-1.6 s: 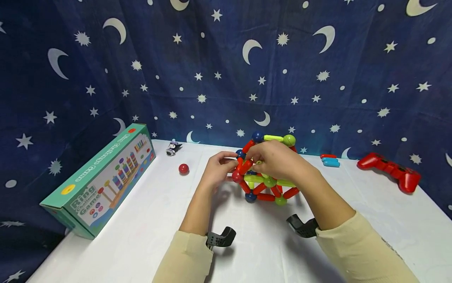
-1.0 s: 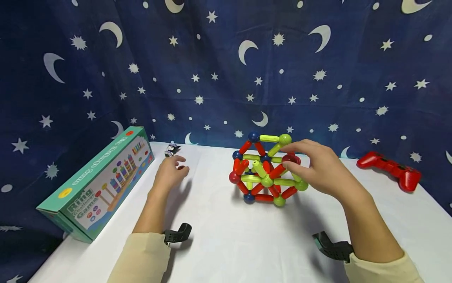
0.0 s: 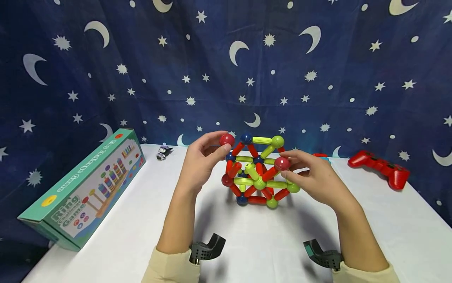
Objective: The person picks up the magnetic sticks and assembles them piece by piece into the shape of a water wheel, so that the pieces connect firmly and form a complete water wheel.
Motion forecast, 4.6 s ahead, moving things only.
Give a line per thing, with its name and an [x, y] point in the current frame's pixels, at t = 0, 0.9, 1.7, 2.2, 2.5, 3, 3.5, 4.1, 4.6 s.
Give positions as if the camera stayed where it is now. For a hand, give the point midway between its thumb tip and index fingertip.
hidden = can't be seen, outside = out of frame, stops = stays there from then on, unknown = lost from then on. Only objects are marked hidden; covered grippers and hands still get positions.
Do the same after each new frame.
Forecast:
red magnetic ball: [227, 140] [244, 157] [245, 159] stops
light blue magnetic stick: [322, 163] [322, 163] [322, 163] [322, 163] [322, 163] [321, 169] [298, 144] [249, 143] [245, 150]
left hand: [231, 141] [248, 158] [251, 160] [252, 159] [249, 160] [246, 162] stops
right hand: [283, 165] [283, 166] [291, 161] [330, 163] [330, 168] [327, 174] [297, 143] [249, 140] [244, 147]

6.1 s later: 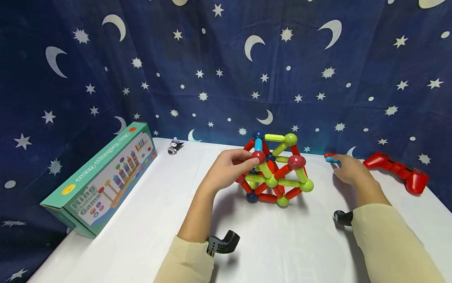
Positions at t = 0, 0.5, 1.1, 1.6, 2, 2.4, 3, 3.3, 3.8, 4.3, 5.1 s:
light blue magnetic stick: [332, 160] [333, 166] [323, 161] [317, 150] [299, 146] [293, 149] stops
red magnetic stick: [330, 156] [330, 156] [330, 156] [330, 156] [330, 156] [330, 156] [330, 156] [330, 156] [332, 156] [328, 166] [301, 139]
right hand: [340, 165] [342, 168] [326, 163] [316, 151] [300, 141] [292, 144] [326, 145] [337, 159] [337, 159] [333, 169] [300, 143]

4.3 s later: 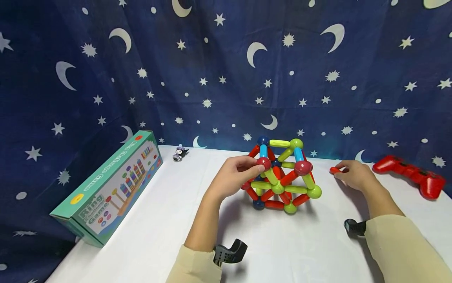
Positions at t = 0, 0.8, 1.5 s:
red magnetic stick: [335, 171] [305, 145] hidden
right hand: [340, 173] [305, 148] unknown

